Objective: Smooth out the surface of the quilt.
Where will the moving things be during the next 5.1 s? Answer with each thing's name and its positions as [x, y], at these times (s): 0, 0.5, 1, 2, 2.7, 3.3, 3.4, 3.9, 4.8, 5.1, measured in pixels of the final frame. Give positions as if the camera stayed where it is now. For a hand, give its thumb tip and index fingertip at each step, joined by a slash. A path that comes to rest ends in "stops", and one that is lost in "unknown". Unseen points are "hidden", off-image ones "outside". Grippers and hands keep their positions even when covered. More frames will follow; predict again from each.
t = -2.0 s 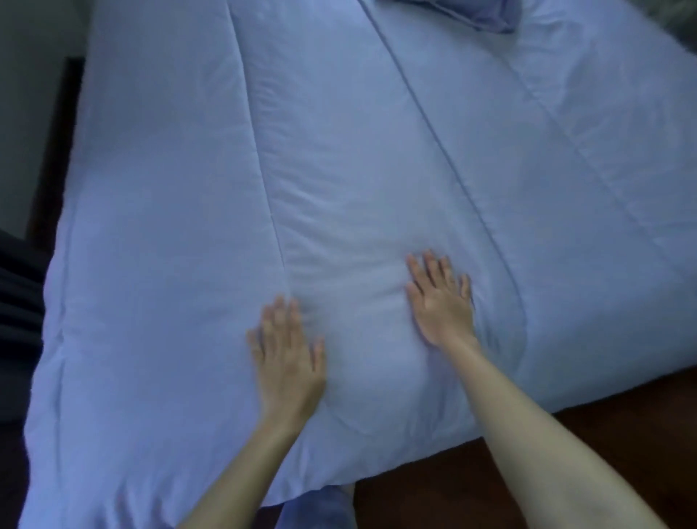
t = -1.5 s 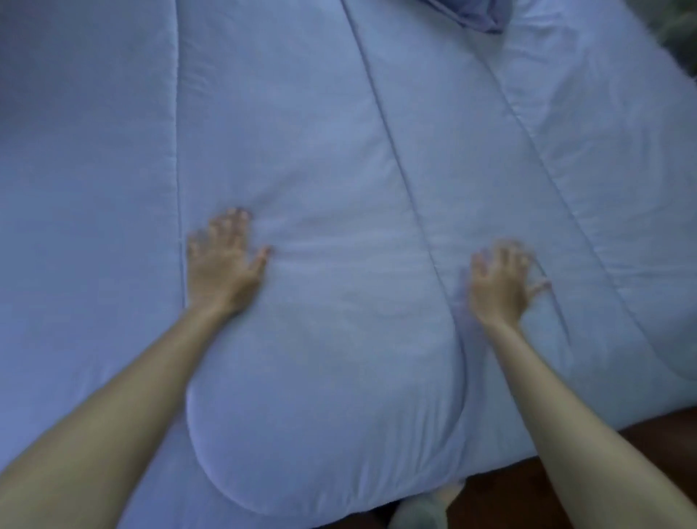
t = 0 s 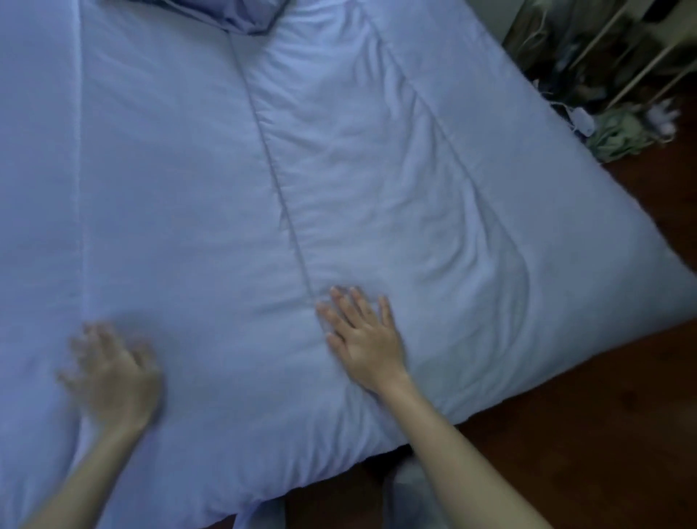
lavender quilt: [294, 229] [413, 212] [395, 219] [508, 198] [660, 199] [621, 220] [592, 222] [573, 200] [506, 100] [507, 97]
left hand: [165, 346]/[128, 330] [475, 278]/[451, 254] [318, 276]/[276, 274] [595, 281]/[554, 335] [667, 300]/[666, 305] [656, 248]/[626, 237] [644, 249]/[616, 236] [635, 238]/[594, 234] [581, 198]/[571, 219] [579, 197]/[572, 217]
right hand: [346, 327]/[341, 298] [611, 240]/[610, 223] [406, 242]/[387, 224] [650, 264]/[629, 275] outside outside [686, 270]/[679, 272] [623, 216]/[609, 192] [543, 125]/[518, 116] [531, 81]/[509, 74]

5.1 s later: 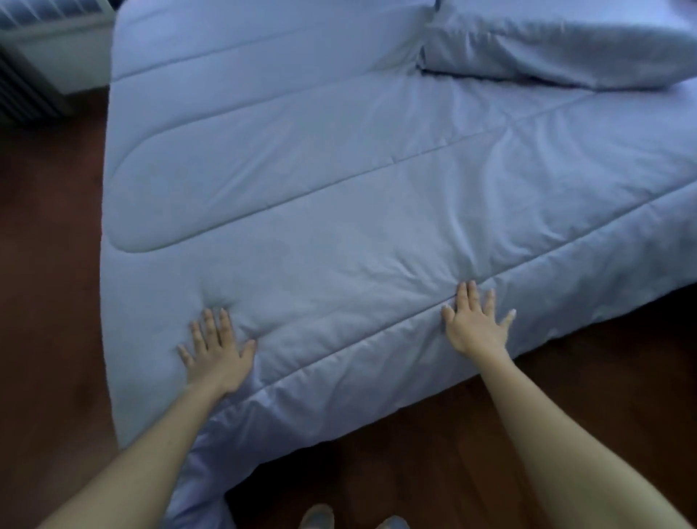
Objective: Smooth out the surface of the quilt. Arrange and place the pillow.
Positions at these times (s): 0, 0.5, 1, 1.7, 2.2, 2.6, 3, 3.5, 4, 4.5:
lavender quilt: [348, 218] [342, 202] [369, 192] [406, 203] [457, 173] [500, 167] [604, 167] [622, 162] [519, 54] [519, 54]
lavender pillow: [561, 41] [561, 41] [561, 41] [561, 41] [561, 41] [561, 41] [561, 41] [561, 41] [561, 41] [574, 26]
left hand: [252, 337]/[219, 310] [298, 285]/[269, 277] [462, 232]/[441, 215] [410, 201]/[374, 206] [534, 201]/[501, 190] [503, 199]/[464, 203] [646, 171]/[606, 165] [665, 164]/[619, 161] [622, 176]/[577, 173] [620, 176]/[576, 169]
right hand: [449, 303]/[466, 284] [363, 243]/[363, 221] [551, 184]/[566, 179] [488, 147]/[477, 131] [594, 148]/[607, 134] [618, 161]/[602, 149] outside outside outside [663, 27]/[656, 51]

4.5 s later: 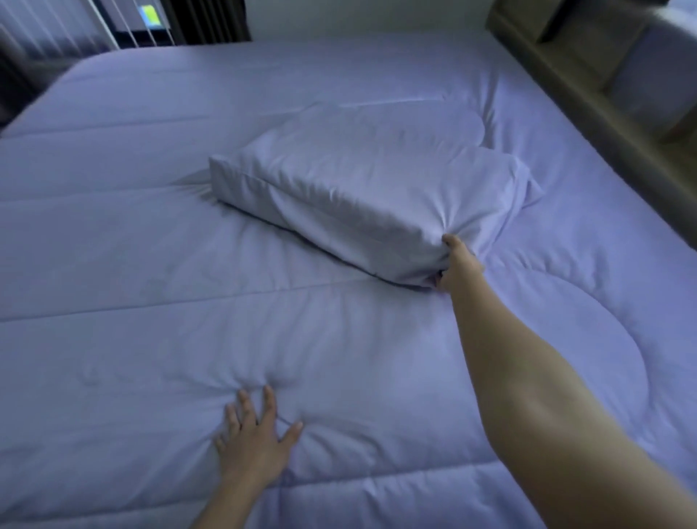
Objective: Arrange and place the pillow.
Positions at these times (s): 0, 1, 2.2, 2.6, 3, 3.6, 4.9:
lavender pillow: [376, 191] [458, 372] [296, 363] stops
left hand: [299, 419]/[267, 385] [298, 306]/[261, 302] [358, 387]/[354, 346] [272, 282]/[264, 252] [192, 272]/[172, 259] [140, 407]/[115, 382] [386, 364]/[369, 326]
right hand: [440, 231]/[454, 250] outside [444, 302]/[451, 275] [317, 341]/[307, 312] [436, 296]/[463, 278] [345, 308]/[360, 275] [441, 264]/[465, 248]

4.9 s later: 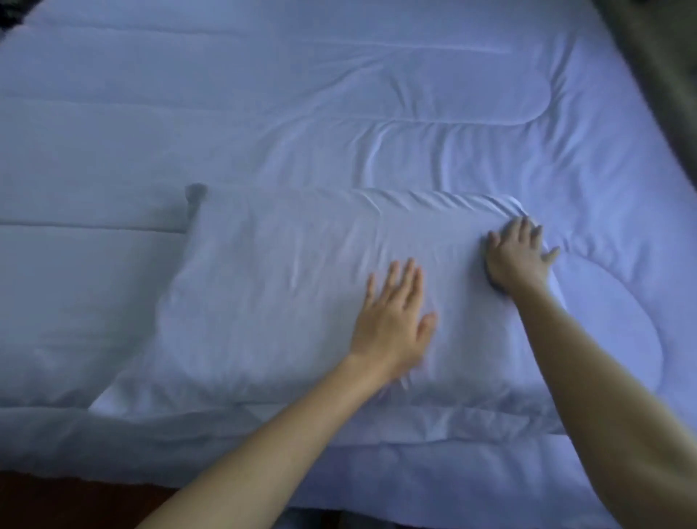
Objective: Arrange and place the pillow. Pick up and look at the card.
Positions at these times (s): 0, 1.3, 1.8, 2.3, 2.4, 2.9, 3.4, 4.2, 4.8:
lavender pillow: [343, 305] [369, 326] [633, 268] outside outside outside outside outside outside
left hand: [433, 321]/[416, 284] [234, 296]/[192, 308] [426, 210]/[387, 229] outside/[696, 71] outside outside outside/[680, 240] outside outside
right hand: [492, 235]/[518, 222] [538, 329]/[519, 342] outside outside outside outside outside outside unknown

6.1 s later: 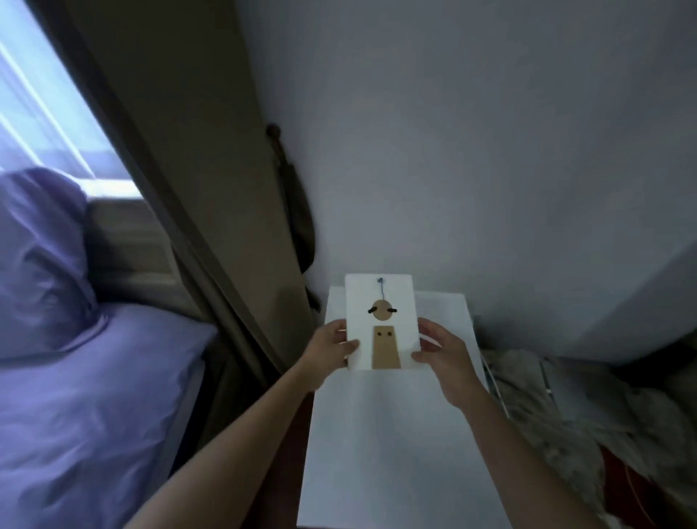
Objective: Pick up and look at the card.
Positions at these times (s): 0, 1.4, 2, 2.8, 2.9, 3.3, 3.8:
white card with cartoon girl: [382, 322] [337, 97] [373, 141] [372, 183] [369, 222] [379, 335] [382, 369]
left hand: [355, 338]/[357, 323] [295, 153]/[305, 115] [368, 168]/[379, 146] [317, 171]/[327, 141] [321, 207]/[336, 190] [356, 364]/[353, 318] [365, 403]/[362, 355]
right hand: [415, 355]/[413, 316] [337, 165]/[349, 94] [441, 104]/[415, 92] [432, 139]/[412, 124] [422, 180]/[404, 171] [407, 332]/[400, 298] [405, 378]/[395, 342]

